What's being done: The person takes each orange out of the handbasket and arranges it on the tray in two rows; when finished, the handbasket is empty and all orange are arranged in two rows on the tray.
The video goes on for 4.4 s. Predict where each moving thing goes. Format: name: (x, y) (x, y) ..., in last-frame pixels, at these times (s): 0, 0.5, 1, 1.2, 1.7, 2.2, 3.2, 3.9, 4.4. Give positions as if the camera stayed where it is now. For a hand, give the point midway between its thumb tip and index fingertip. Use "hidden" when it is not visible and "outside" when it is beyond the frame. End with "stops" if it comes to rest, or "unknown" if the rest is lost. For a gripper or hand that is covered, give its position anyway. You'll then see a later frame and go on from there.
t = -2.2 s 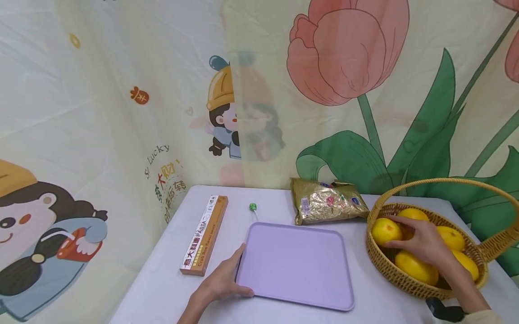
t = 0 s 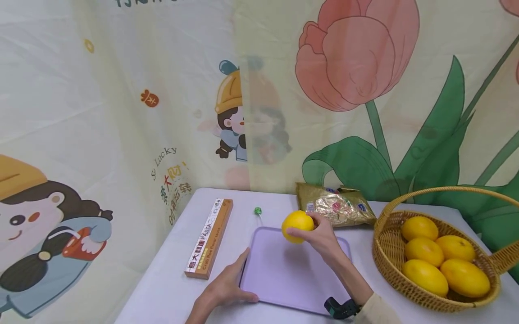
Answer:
orange: (298, 227) (273, 227) (268, 228) (267, 228) (263, 227) stops
right hand: (294, 222) (267, 229) (262, 229) (261, 229) stops

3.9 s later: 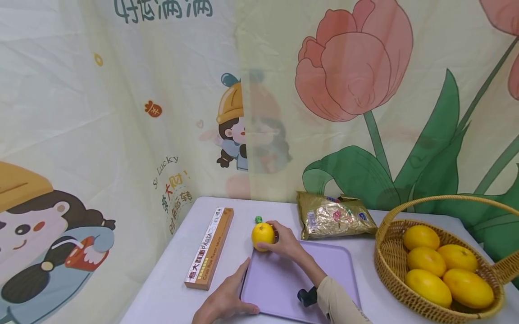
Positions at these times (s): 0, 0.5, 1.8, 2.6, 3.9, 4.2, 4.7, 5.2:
orange: (428, 287) (428, 287) (428, 287) (422, 281) (381, 263) (347, 257) (321, 245) (314, 239)
right hand: (260, 236) (258, 237) (420, 268) (423, 270) (384, 254) (349, 251) (320, 234) (311, 231)

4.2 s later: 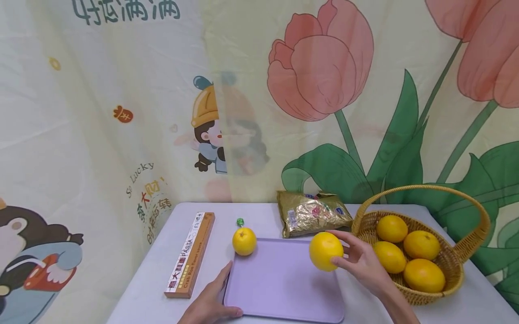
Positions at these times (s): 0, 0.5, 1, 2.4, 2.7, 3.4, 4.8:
orange: (326, 251) (302, 241) (295, 236) (279, 240) stops
right hand: (328, 244) (301, 231) (292, 228) (275, 240) (277, 240) (278, 242) (409, 231)

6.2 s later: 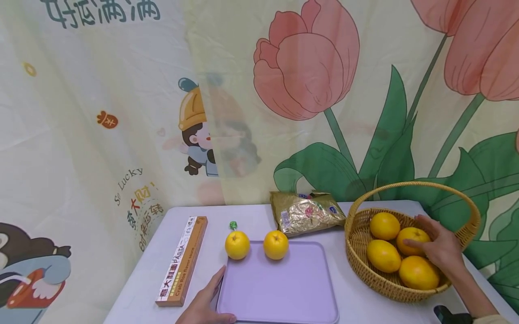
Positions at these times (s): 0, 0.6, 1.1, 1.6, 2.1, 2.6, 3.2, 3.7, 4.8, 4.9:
orange: (413, 241) (413, 242) (419, 238) (396, 241) (337, 244) (316, 246) stops
right hand: (413, 225) (410, 233) (422, 229) (399, 232) (335, 237) (312, 241) (311, 240) (309, 241) (348, 239) (362, 239)

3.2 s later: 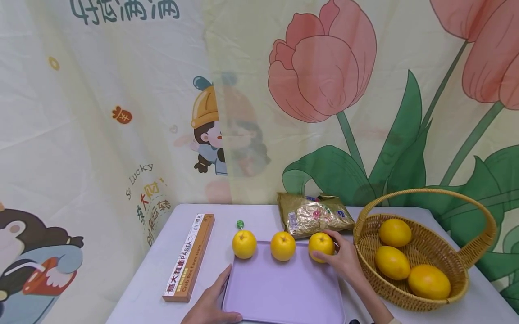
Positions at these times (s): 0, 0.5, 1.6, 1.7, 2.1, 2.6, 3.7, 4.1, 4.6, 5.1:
orange: (392, 263) (392, 263) (392, 263) (392, 263) (392, 263) (391, 262) (356, 268) (312, 291) (272, 295) (252, 292)
right hand: (318, 243) (317, 244) (358, 243) (372, 244) (392, 246) (383, 253) (352, 259) (305, 279) (268, 285) (250, 280)

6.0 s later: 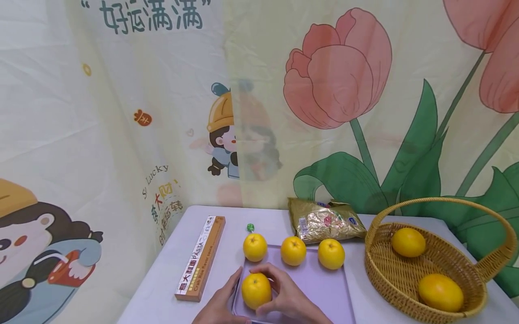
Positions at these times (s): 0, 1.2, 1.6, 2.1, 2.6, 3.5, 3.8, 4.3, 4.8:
right hand: (252, 290) (251, 293) (253, 288) (256, 283) (256, 284) (266, 279) (311, 274) (416, 259) (430, 272)

